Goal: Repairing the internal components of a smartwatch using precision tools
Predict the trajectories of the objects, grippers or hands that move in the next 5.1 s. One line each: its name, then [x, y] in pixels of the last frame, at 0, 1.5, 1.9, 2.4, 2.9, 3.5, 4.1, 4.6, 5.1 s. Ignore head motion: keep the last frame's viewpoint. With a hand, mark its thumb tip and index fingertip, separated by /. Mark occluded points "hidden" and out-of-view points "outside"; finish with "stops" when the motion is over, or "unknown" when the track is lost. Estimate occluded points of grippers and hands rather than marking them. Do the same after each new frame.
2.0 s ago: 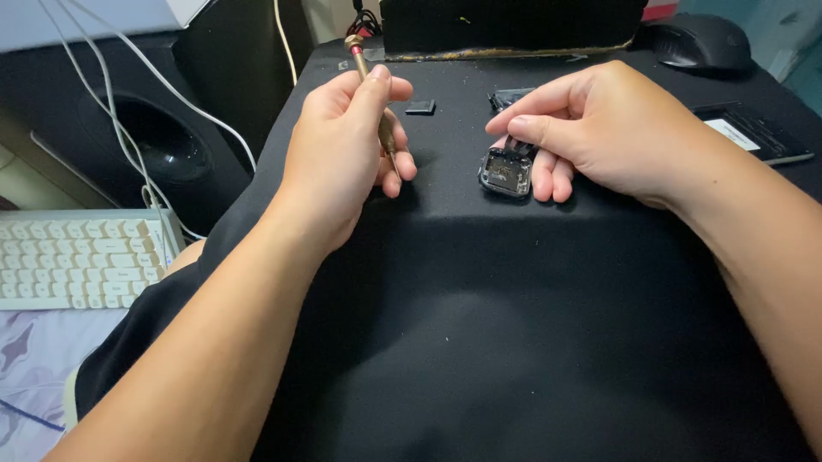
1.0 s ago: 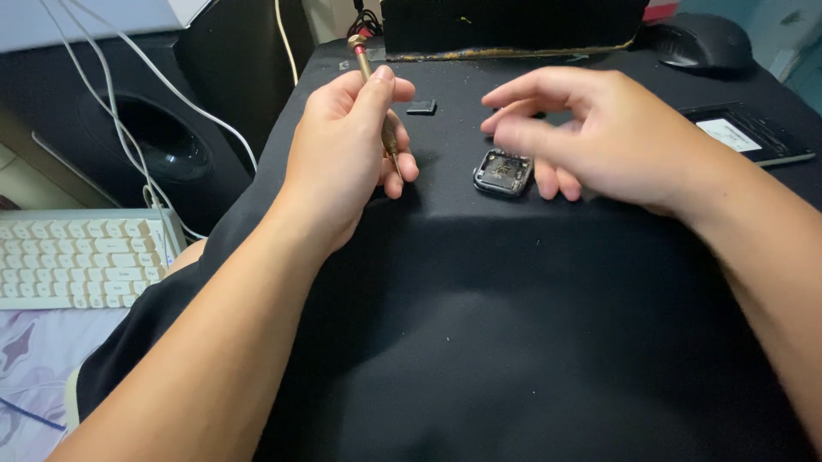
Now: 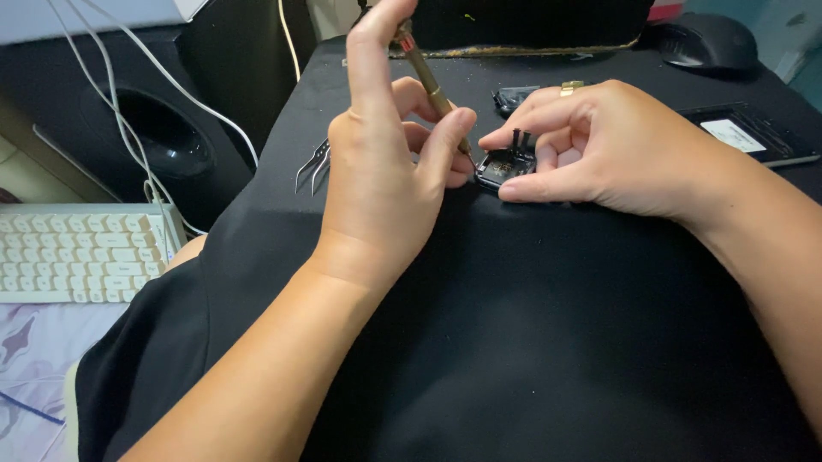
bronze precision screwdriver with red band: [434, 92] [407, 95] [432, 99] [461, 92] [458, 96] [451, 101] [441, 95] [445, 96] [461, 99]
left hand: [463, 117]/[409, 5] [435, 106]/[371, 18] [457, 120]/[404, 14] [477, 132]/outside [464, 123]/outside [472, 135]/[444, 13] [462, 133]/outside [470, 134]/[425, 1] [472, 141]/[460, 1]

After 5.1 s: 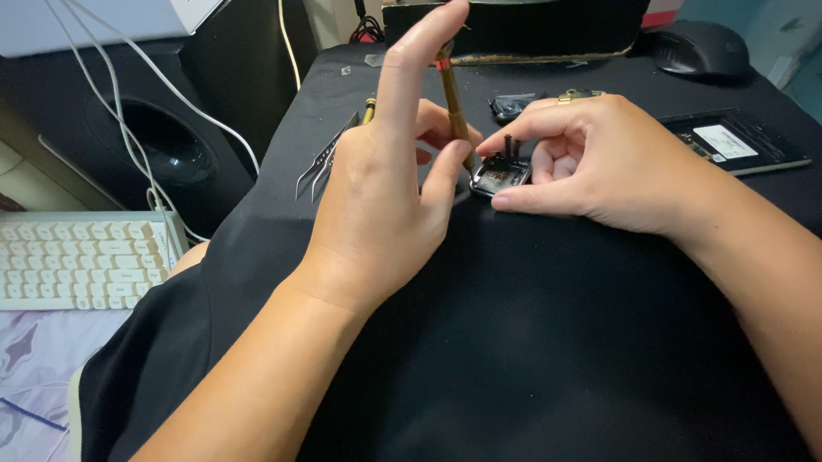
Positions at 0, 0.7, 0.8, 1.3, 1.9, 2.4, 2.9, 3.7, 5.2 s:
bronze precision screwdriver with red band: [455, 108] [416, 90] [384, 76] [359, 63] [378, 89] [425, 116] [430, 118] [438, 119] [465, 122]
left hand: [466, 148]/[452, 15] [436, 117]/[380, 11] [411, 95]/[334, 2] [372, 77]/[359, 50] [393, 99]/[348, 29] [447, 135]/[396, 35] [447, 146]/[407, 39] [452, 146]/[418, 35] [471, 159]/[463, 24]

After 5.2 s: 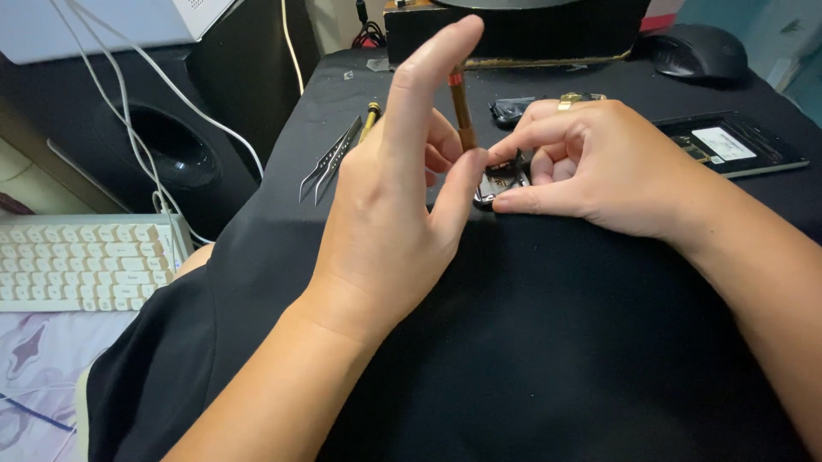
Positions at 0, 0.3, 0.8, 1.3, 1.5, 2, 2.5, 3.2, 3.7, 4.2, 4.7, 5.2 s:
bronze precision screwdriver with red band: [465, 126] [462, 125] [416, 104] [438, 124] [438, 124] [442, 124] [451, 129] [451, 131] [440, 127] [435, 125] [436, 126] [430, 120]
left hand: [471, 162]/[462, 32] [472, 164]/[457, 32] [434, 130]/[368, 16] [455, 155]/[413, 42] [461, 153]/[414, 41] [461, 155]/[418, 39] [462, 161]/[438, 42] [467, 177]/[431, 41] [470, 167]/[410, 39] [466, 156]/[400, 39] [462, 160]/[402, 40] [457, 151]/[394, 37]

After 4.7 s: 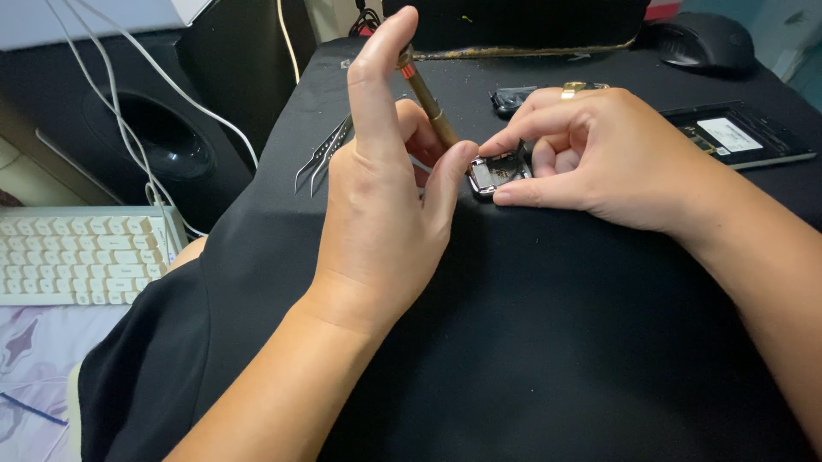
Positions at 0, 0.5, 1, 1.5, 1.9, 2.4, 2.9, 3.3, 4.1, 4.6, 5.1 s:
bronze precision screwdriver with red band: [435, 114] [429, 108] [434, 112] [341, 62] [355, 62] [276, 36] [324, 95] [311, 57] [407, 122] [399, 141] [392, 144]
yellow precision screwdriver: [360, 129] [360, 129] [360, 129] [360, 129] [360, 129] [360, 129] [348, 113] [341, 102] stops
left hand: [462, 150]/[400, 22] [457, 140]/[391, 18] [460, 145]/[398, 21] [366, 83]/[339, 36] [374, 86]/[363, 42] [285, 51]/[281, 59] [337, 123]/[309, 128] [319, 68]/[304, 83] [444, 120]/[424, 115] [424, 130]/[409, 133] [418, 131]/[408, 138]
right hand: [499, 202]/[481, 160] [498, 200]/[481, 159] [497, 201]/[479, 160] [495, 207]/[483, 153] [508, 193]/[481, 149] [505, 192]/[481, 148] [507, 194]/[481, 146] [504, 193]/[482, 144] [494, 195]/[475, 155] stops

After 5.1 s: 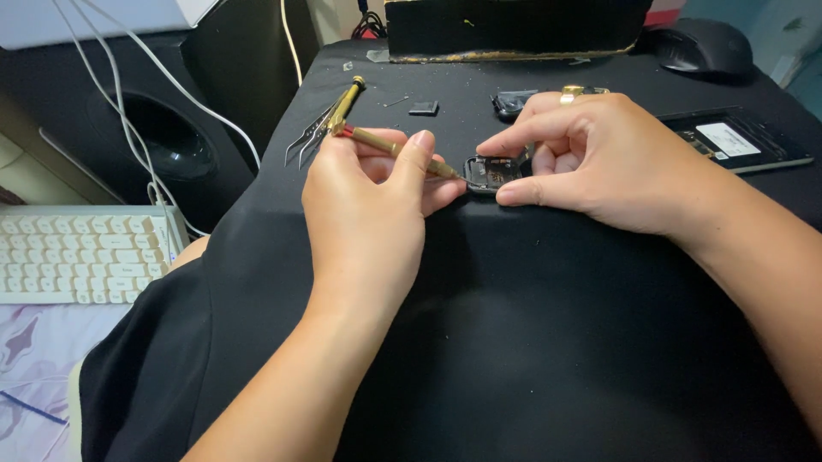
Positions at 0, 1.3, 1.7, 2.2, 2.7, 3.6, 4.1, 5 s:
bronze precision screwdriver with red band: [396, 149] [399, 153] [398, 153] [399, 155] [389, 149] [414, 130] [478, 204] [490, 245]
left hand: [422, 136]/[411, 143] [422, 134]/[407, 144] [422, 135]/[407, 145] [421, 135]/[406, 145] [411, 131]/[398, 141] [444, 121]/[424, 125] [505, 197]/[479, 203] [491, 213]/[484, 238]
right hand: [500, 199]/[477, 157] [497, 199]/[476, 164] [499, 201]/[477, 162] [500, 198]/[475, 173] [494, 201]/[491, 186] [491, 204]/[495, 193] [492, 202]/[496, 189] [506, 197]/[530, 204]

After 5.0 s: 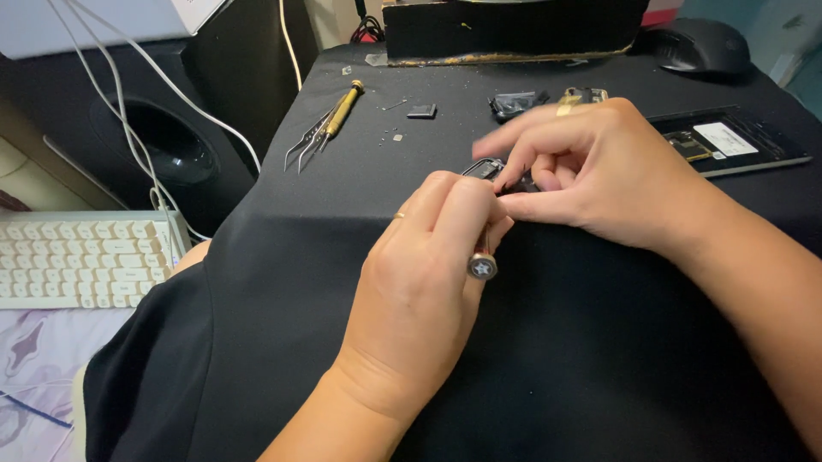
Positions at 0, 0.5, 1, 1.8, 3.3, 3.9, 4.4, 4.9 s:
bronze precision screwdriver with red band: [484, 246] [444, 204] [386, 155] [479, 164] hidden [514, 130] [502, 122] [432, 80]
opened smartwatch body: [488, 173] [503, 185] [497, 195] [513, 186] hidden hidden [513, 184] [497, 191]
left hand: [486, 214]/[478, 240] [476, 196]/[464, 198] [422, 143]/[406, 155] [501, 165]/[483, 162] [516, 148]/[596, 84] [503, 145]/[556, 41] [488, 168]/[527, 33] [448, 104]/outside
right hand: [502, 199]/[526, 205] [494, 226]/[509, 166] [493, 243]/[484, 183] [483, 213]/[505, 194] [514, 197]/[568, 185] [502, 203]/[550, 191] [491, 205]/[521, 194] [480, 221]/[499, 186]

